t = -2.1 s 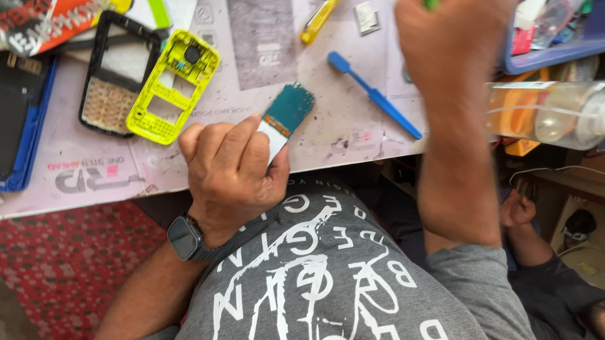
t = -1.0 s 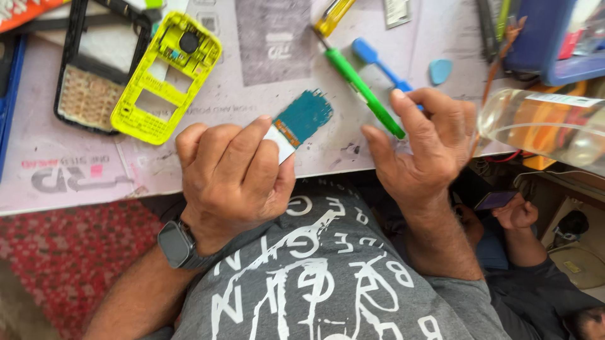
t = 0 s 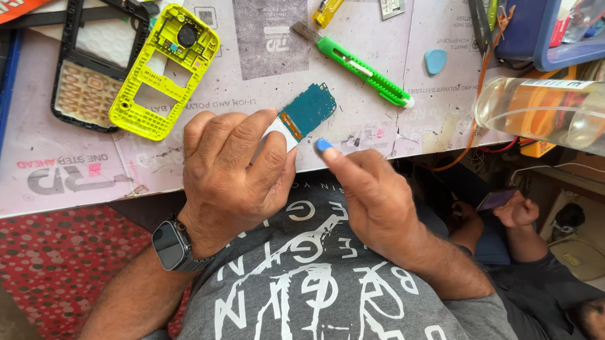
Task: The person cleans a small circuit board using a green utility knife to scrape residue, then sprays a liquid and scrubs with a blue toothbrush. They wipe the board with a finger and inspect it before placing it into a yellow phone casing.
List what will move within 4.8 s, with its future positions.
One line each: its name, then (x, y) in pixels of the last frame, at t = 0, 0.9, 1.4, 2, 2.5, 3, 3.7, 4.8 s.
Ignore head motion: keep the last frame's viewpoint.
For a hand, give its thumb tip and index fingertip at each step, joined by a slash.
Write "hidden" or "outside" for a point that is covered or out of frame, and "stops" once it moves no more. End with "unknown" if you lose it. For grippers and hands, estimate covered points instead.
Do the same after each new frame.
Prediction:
blue toothbrush: (324, 146) (303, 135) (307, 130) (306, 122) (296, 126) (295, 126) (297, 127) (313, 131)
phone circuit board with screen: (292, 125) (289, 125) (295, 124) (298, 125) (300, 127) (304, 128) (305, 129) (309, 132)
left hand: (291, 147)/(278, 135) (281, 143)/(269, 140) (284, 145)/(274, 141) (292, 149)/(281, 149) (298, 151)/(281, 150) (298, 152)/(282, 151) stops
right hand: (346, 177)/(333, 150) (338, 156)/(312, 127) (338, 149)/(315, 121) (344, 149)/(319, 120) (341, 145)/(314, 116) (336, 144)/(311, 114) (340, 148)/(315, 119) (348, 150)/(327, 126)

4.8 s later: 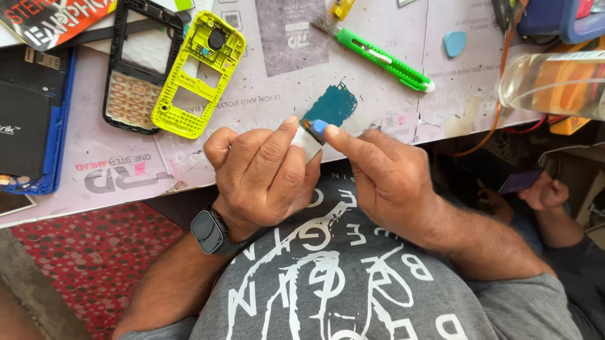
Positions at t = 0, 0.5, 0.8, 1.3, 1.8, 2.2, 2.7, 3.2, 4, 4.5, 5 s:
blue toothbrush: (320, 127) (323, 132) (324, 136) (296, 118) (314, 125) (355, 137) (339, 135) (322, 126) (469, 11) (484, 67) (484, 67)
phone circuit board with screen: (315, 127) (307, 129) (305, 128) (307, 122) (302, 126) (303, 126) (303, 126) (301, 127) (300, 138) (300, 146) (298, 138)
left hand: (305, 147)/(293, 147) (303, 145)/(289, 145) (304, 144)/(287, 145) (306, 145)/(289, 147) (303, 142)/(288, 145) (303, 141)/(285, 142) (305, 140)/(283, 139) (303, 138)/(282, 143) (299, 146)/(275, 150) (304, 150)/(267, 171) (299, 150)/(273, 149)
right hand: (354, 144)/(332, 121) (356, 152)/(327, 128) (355, 151)/(325, 127) (346, 146)/(312, 120) (348, 146)/(318, 123) (377, 154)/(357, 131) (366, 154)/(350, 132) (356, 154)/(328, 129) (457, 21)/(480, 8) (285, 136)/(310, 71) (294, 140)/(313, 69)

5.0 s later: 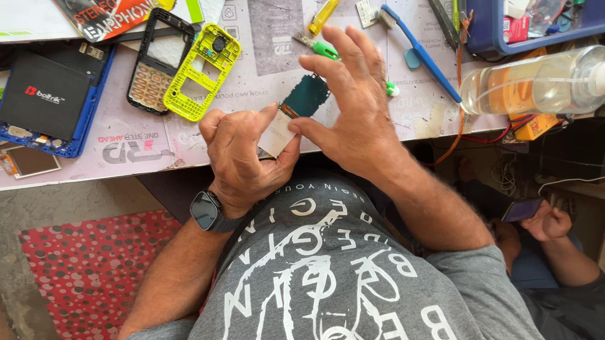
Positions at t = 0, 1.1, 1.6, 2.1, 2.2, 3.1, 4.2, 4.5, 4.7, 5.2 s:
phone circuit board with screen: (292, 112) (295, 113) (299, 116) (285, 109) (283, 104) (295, 110) (304, 111) (313, 110) (308, 117) (316, 120)
left hand: (295, 131)/(271, 111) (300, 134)/(260, 102) (259, 119)/(264, 72) (244, 74)/(302, 85) (234, 73)/(295, 79) (245, 81)/(312, 90) (302, 116)/(303, 69) (303, 119)/(295, 85) (306, 121)/(304, 100) (306, 120)/(300, 105)
right hand: (291, 125)/(303, 60) (324, 83)/(314, 67) (322, 74)/(308, 54) (299, 106)/(314, 63) (296, 147)/(314, 96) (304, 130)/(312, 111) (317, 113)/(317, 101) (323, 118)/(322, 104) (316, 125)/(321, 110) (313, 126)/(321, 110)

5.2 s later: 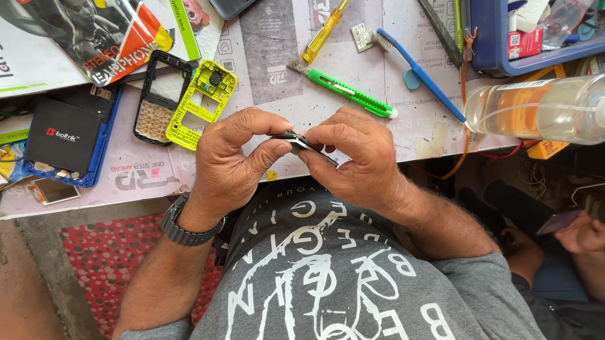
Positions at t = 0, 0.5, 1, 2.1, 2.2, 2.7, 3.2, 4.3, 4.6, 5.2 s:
phone circuit board with screen: (302, 145) (300, 141) (293, 141) (313, 159) (312, 159) (314, 151) (312, 155) (316, 157) (317, 157) (313, 166)
left hand: (291, 146)/(286, 131) (294, 145)/(285, 136) (289, 143)/(283, 128) (300, 160)/(296, 137) (298, 160)/(295, 142) (298, 167)/(296, 143) (298, 154)/(294, 136) (308, 161)/(303, 143) (308, 162)/(302, 143) (294, 177)/(305, 134)
right hand: (302, 150)/(306, 136) (296, 152)/(305, 137) (297, 153)/(304, 137) (328, 139)/(314, 136) (328, 141)/(315, 135) (322, 151)/(322, 135) (300, 166)/(322, 135) (304, 168)/(317, 154) (304, 168)/(316, 153) (314, 168)/(316, 154)

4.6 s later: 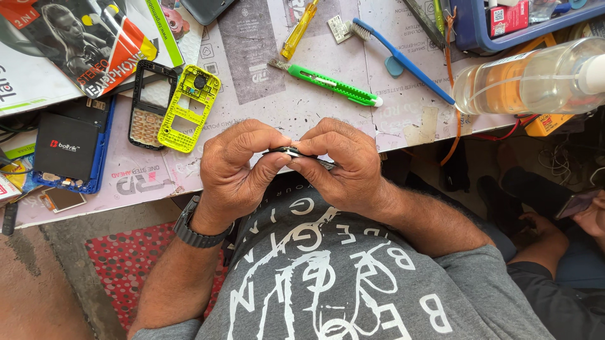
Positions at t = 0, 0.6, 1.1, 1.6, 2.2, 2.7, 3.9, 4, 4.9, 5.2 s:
left hand: (290, 159)/(282, 141) (276, 175)/(283, 132) (285, 177)/(288, 139) (285, 183)/(286, 145) (281, 168)/(283, 146) (273, 157)/(281, 143) (281, 151)/(277, 141) (281, 151)/(277, 141) (285, 157)/(279, 145) (287, 165)/(280, 154)
right hand: (288, 165)/(298, 150) (298, 165)/(299, 151) (284, 177)/(307, 145) (284, 174)/(302, 148) (281, 175)/(302, 150) (281, 171)/(302, 145) (283, 165)/(296, 143) (281, 166)/(295, 143) (305, 155)/(300, 139) (311, 154)/(307, 138)

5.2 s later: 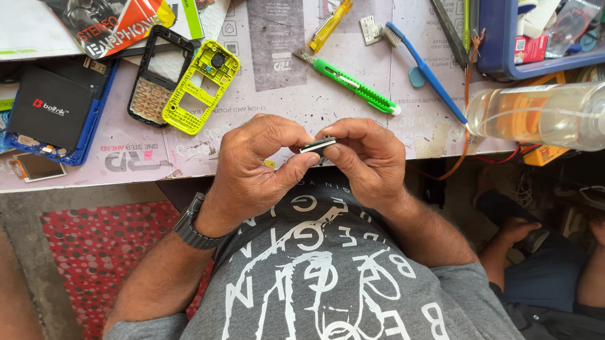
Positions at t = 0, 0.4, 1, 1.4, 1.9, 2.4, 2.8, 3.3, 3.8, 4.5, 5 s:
phone circuit board with screen: (319, 147) (317, 152) (317, 151) (319, 151) (320, 149) (304, 118) (298, 110) (279, 134) (306, 162) (309, 133) (304, 140)
left hand: (312, 158)/(307, 145) (314, 163)/(304, 148) (315, 161)/(304, 150) (315, 160)/(305, 150) (315, 158)/(304, 147) (286, 109)/(286, 94) (272, 94)/(285, 78) (241, 70)/(295, 49) (223, 28)/(339, 23) (218, 10)/(317, 4) (218, 8)/(313, 3)
right hand: (332, 150)/(330, 132) (333, 156)/(334, 139) (330, 158)/(330, 140) (332, 157)/(333, 141) (333, 152)/(334, 136) (328, 118)/(319, 84) (316, 127)/(314, 90) (317, 139)/(323, 105) (263, 138)/outside (250, 152)/outside (231, 189)/(85, 22)

